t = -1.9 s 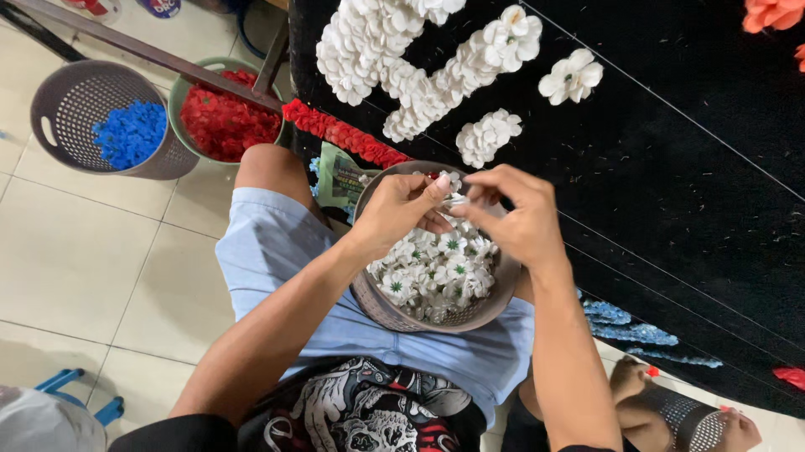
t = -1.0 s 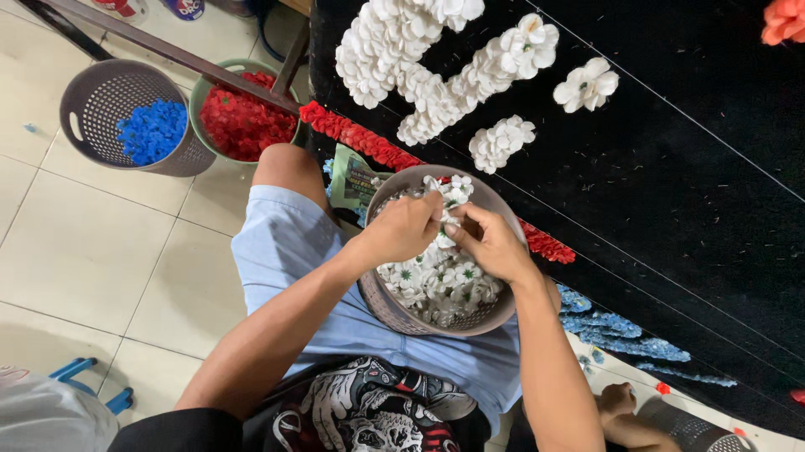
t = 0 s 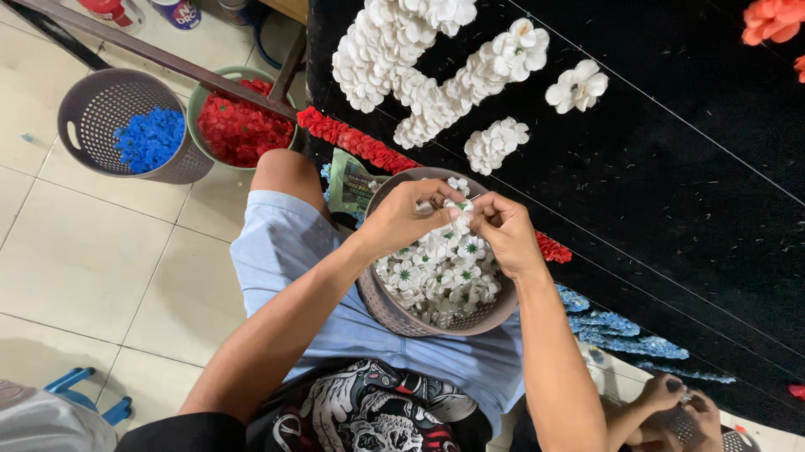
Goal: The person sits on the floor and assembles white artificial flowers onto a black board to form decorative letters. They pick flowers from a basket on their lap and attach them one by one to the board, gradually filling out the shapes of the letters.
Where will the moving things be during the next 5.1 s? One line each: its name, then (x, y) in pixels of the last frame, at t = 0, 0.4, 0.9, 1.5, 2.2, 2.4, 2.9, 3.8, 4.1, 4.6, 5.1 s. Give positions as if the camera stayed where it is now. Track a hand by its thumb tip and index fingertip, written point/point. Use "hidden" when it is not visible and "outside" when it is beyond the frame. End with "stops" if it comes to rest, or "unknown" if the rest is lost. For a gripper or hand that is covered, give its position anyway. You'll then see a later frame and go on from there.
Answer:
white artificial flower: (463, 211) (482, 197) (517, 146) (523, 161) (532, 125) (532, 125) hidden hidden hidden hidden hidden
white artificial flower: hidden hidden hidden hidden (447, 220) (458, 228) (531, 136) (533, 126) stops
white artificial flower: hidden hidden hidden hidden hidden hidden (459, 195) (550, 132) (551, 118) stops
left hand: (457, 212)/(463, 200) (451, 202)/(450, 181) (458, 197)/(459, 192) (459, 175)/(467, 190) (447, 192)/(456, 179) (454, 199)/(464, 184) (479, 198)/(471, 185) (485, 225)/(496, 218) (461, 251)/(464, 223) (397, 293)/(408, 277) (440, 234)/(452, 195)
right hand: (462, 215)/(465, 209) (484, 204)/(486, 195) (520, 144)/(520, 140) (518, 161)/(521, 160) (455, 227)/(463, 209) (461, 218)/(456, 217) (538, 134)/(542, 131) (564, 129)/(561, 124) (550, 131)/(570, 151) (460, 262)/(448, 246) (454, 229)/(472, 219)

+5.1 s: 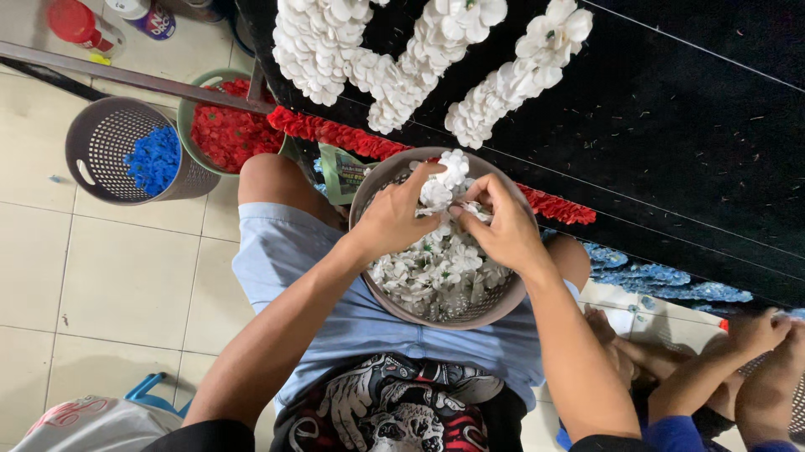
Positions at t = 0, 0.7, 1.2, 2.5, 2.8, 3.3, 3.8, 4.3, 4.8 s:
white artificial flower: (468, 210) (479, 195) (523, 150) (478, 175) (565, 130) (571, 83) (540, 23) stops
white artificial flower: hidden hidden hidden hidden (465, 138) (512, 128) (502, 157) (583, 67) (575, 27)
white artificial flower: hidden hidden hidden hidden hidden hidden (442, 174) (463, 176) (491, 177)
left hand: (435, 220)/(442, 176) (439, 200)/(446, 192) (458, 182)/(473, 148) (484, 185)/(500, 162) (492, 144)/(489, 114) (491, 124)/(497, 121) (493, 162)/(492, 155) (500, 174)/(481, 141) (503, 175)/(506, 159)
right hand: (450, 212)/(469, 198) (477, 197)/(480, 189) (523, 151)/(537, 138) (472, 196)/(488, 187) (563, 126)/(559, 117) (574, 83)/(577, 67) (540, 24)/(552, 37) (583, 71)/(588, 54) (568, 36)/(574, 68)

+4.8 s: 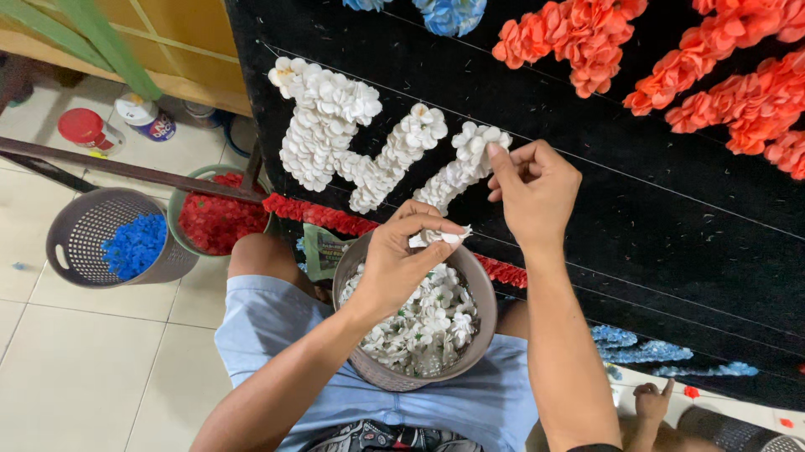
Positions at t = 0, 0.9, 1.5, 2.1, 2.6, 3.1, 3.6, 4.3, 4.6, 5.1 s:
white artificial flower: (447, 236) (515, 167) (507, 152) (507, 152) (507, 152) hidden hidden hidden hidden hidden
white artificial flower: hidden (446, 242) (463, 238) (521, 157) (523, 155) (523, 155) (523, 155) (523, 155) (523, 155) hidden
white artificial flower: hidden hidden hidden (443, 254) (445, 251) (540, 184) (533, 177) (527, 156) stops
white artificial flower: hidden hidden hidden hidden hidden (431, 233) (494, 209) (481, 221) (534, 184) (531, 159)
white artificial flower: hidden hidden hidden hidden hidden hidden hidden (439, 227) (447, 258) (469, 253)
left hand: (457, 239)/(458, 227) (446, 240)/(439, 224) (455, 233)/(445, 220) (451, 260)/(456, 243) (433, 223)/(448, 240) (464, 226)/(467, 224) (494, 221)/(486, 232) (479, 238)/(474, 231) (457, 252)/(450, 220) (482, 245)/(483, 242)
right hand: (491, 147)/(498, 166) (516, 168)/(518, 158) (443, 241)/(458, 248) (516, 153)/(519, 164) (446, 260)/(461, 230) (539, 189)/(544, 182) (531, 177)/(534, 173) (477, 227)/(487, 217) (538, 185)/(542, 181) (529, 155)/(534, 169)

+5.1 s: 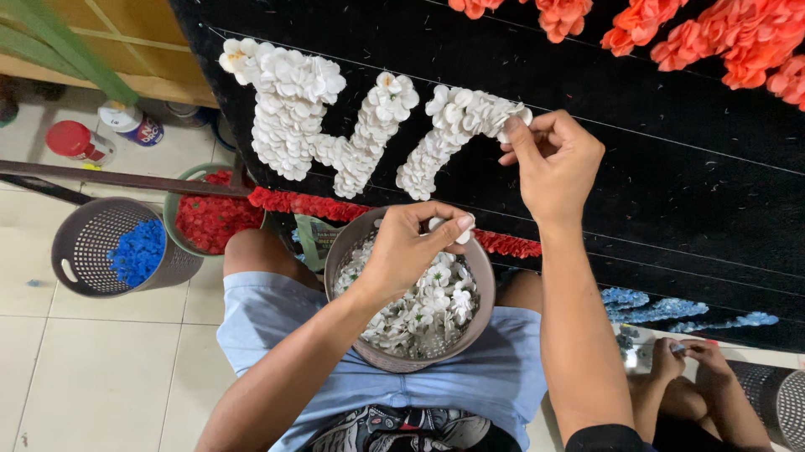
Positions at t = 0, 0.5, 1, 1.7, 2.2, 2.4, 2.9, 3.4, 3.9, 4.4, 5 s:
white artificial flower: (455, 229) (520, 182) (523, 130) stops
white artificial flower: hidden hidden hidden hidden (416, 245) (426, 244) (434, 233) (442, 229) (426, 219) (413, 193) (414, 184)
white artificial flower: hidden hidden hidden hidden hidden hidden hidden hidden hidden (412, 240) (430, 217)
left hand: (467, 219)/(469, 215) (482, 186)/(481, 155) (456, 166)/(502, 127) (418, 341)/(423, 311) (420, 270)/(416, 253) (419, 259)/(418, 251) (416, 225)/(409, 232) (426, 196)/(421, 201) (426, 234)/(423, 234) (406, 248)/(411, 232) (418, 233)/(409, 226)
right hand: (509, 118)/(515, 132) (526, 181)/(530, 176) (523, 129)/(527, 128) (549, 161)/(537, 152) (418, 249)/(419, 249) (420, 248)/(422, 247) (432, 236)/(432, 223) (442, 229)/(441, 222) (439, 219)/(439, 215) (418, 191)/(423, 188) (434, 214)/(434, 211)

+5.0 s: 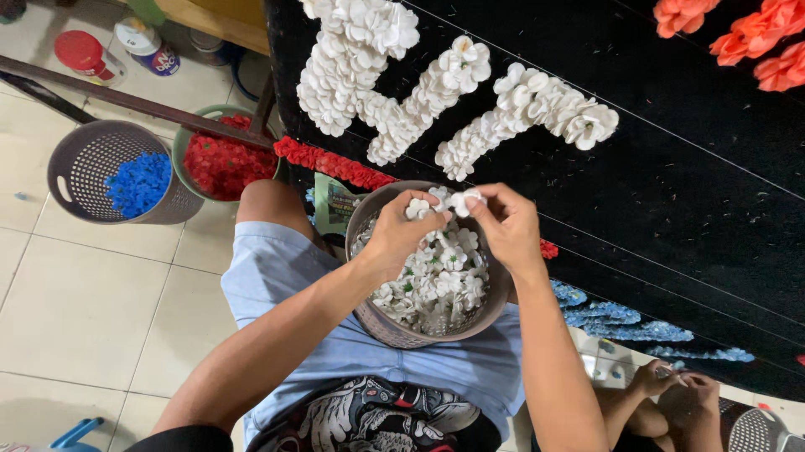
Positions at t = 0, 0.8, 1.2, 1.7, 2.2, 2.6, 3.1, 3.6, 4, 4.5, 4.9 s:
white artificial flower: (467, 201) (465, 173) (465, 173) (465, 173) (465, 173) (465, 173) hidden hidden hidden hidden hidden
white artificial flower: (421, 208) (436, 219) (462, 229) (480, 193) (471, 175) (471, 175) (471, 175) (471, 175) hidden hidden hidden
white artificial flower: hidden hidden hidden (442, 223) (448, 223) (488, 200) (482, 176) stops
white artificial flower: hidden hidden hidden hidden hidden hidden (447, 230) (498, 199) (484, 181) stops
left hand: (448, 216)/(437, 207) (450, 232)/(449, 199) (452, 229)/(452, 221) (447, 221)/(440, 208) (450, 223)/(442, 218) (434, 227)/(443, 224) (448, 237)/(451, 204) (435, 222)/(479, 182) (433, 218)/(471, 182) (406, 184)/(451, 157) (411, 185)/(454, 156)
right hand: (466, 199)/(467, 196) (464, 186)/(475, 195) (462, 223)/(462, 230) (480, 195)/(483, 187) (463, 194)/(482, 202) (494, 201)/(490, 192) (480, 178)/(492, 187) (498, 207)/(499, 194) (489, 186)/(490, 186) (441, 263)/(443, 238) (438, 268)/(434, 254)

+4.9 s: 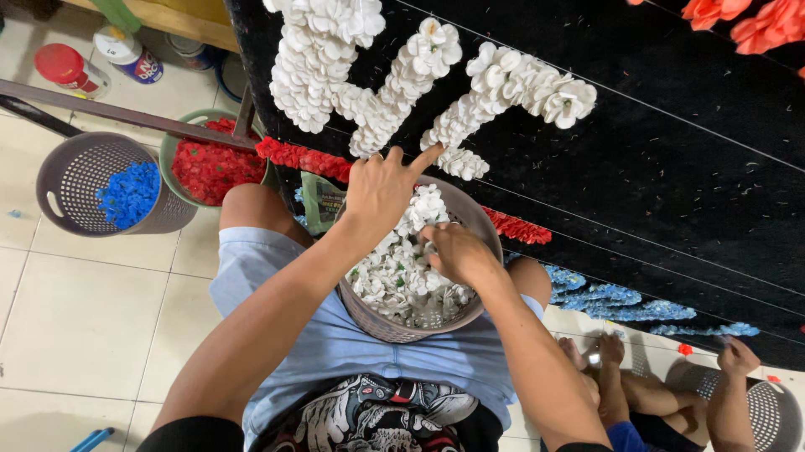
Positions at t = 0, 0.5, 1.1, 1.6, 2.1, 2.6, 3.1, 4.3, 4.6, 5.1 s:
white artificial flower: hidden (441, 207) (461, 201) (495, 198) (477, 174) stops
white artificial flower: hidden hidden (426, 199) (425, 205) (433, 210) (444, 230) (490, 184) (493, 173) stops
white artificial flower: hidden hidden hidden hidden hidden hidden (425, 210) (439, 224) (446, 206) (482, 198)
left hand: (398, 176)/(439, 144) (452, 231)/(443, 193) (430, 214)/(424, 200) (427, 196)/(430, 200) (439, 226)/(441, 211) (446, 243)/(444, 221) (437, 227)/(437, 207) (433, 214)/(434, 213) (440, 202)/(443, 186) (422, 192)/(418, 182)
right hand: (431, 259)/(426, 245) (455, 195)/(435, 196) (451, 203)/(460, 212) (494, 199)/(497, 192) (478, 174)/(478, 172) (445, 229)/(448, 228) (493, 187)/(493, 180) (452, 220)/(452, 226) (448, 211)/(452, 185) (481, 194)/(483, 190)

